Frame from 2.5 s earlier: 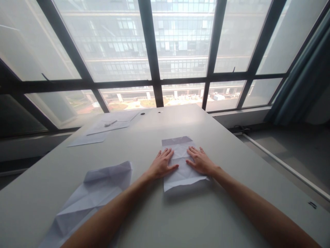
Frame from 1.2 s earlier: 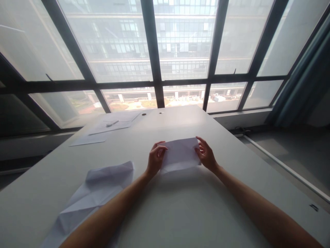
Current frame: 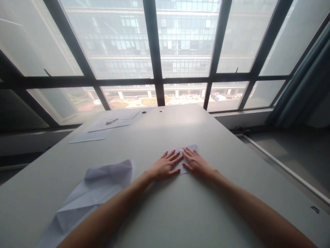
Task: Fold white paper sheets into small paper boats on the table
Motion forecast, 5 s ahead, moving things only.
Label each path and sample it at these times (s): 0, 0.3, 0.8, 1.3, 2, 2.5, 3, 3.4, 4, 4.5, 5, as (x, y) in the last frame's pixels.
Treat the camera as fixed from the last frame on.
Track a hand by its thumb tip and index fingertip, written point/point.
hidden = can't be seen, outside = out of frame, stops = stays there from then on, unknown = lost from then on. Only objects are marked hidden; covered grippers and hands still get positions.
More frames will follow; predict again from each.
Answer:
right hand: (184, 163)/(182, 150) (184, 162)/(185, 149) (188, 158)/(187, 148) (184, 161)/(185, 150) (188, 157)/(185, 146) (186, 160)/(186, 150) (190, 157)/(190, 148) (188, 160)/(185, 152) (191, 156)/(193, 148) (193, 156)/(194, 148) (185, 164)/(184, 152)

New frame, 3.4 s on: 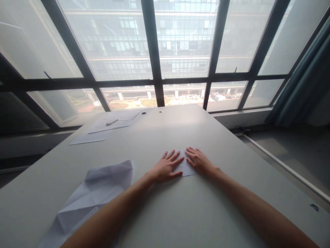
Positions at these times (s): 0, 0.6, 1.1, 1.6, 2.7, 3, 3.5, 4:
right hand: (188, 160)/(184, 152) (191, 156)/(193, 148) (192, 156)/(194, 148) (185, 164)/(183, 152) (187, 160)/(187, 150) (185, 162)/(183, 152) (187, 158)/(189, 149) (190, 157)/(193, 148)

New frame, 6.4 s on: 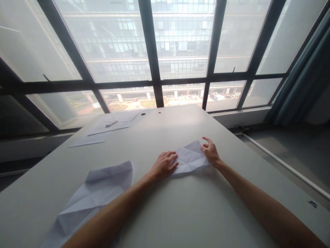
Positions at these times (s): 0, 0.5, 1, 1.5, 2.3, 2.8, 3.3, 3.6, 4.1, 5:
small creased white paper sheet: (187, 159) (173, 160) (170, 160) (178, 166) (180, 166) (180, 166) (180, 166) (180, 166) (180, 166) hidden
left hand: (178, 164)/(179, 155) (160, 145)/(164, 142) unknown
right hand: (200, 145)/(201, 138) (186, 158)/(182, 161) (182, 164)/(176, 156) (181, 169)/(179, 167) (184, 169)/(180, 153) (185, 178)/(181, 153) (184, 164)/(183, 151) (184, 165)/(181, 152) (184, 175)/(181, 153) unknown

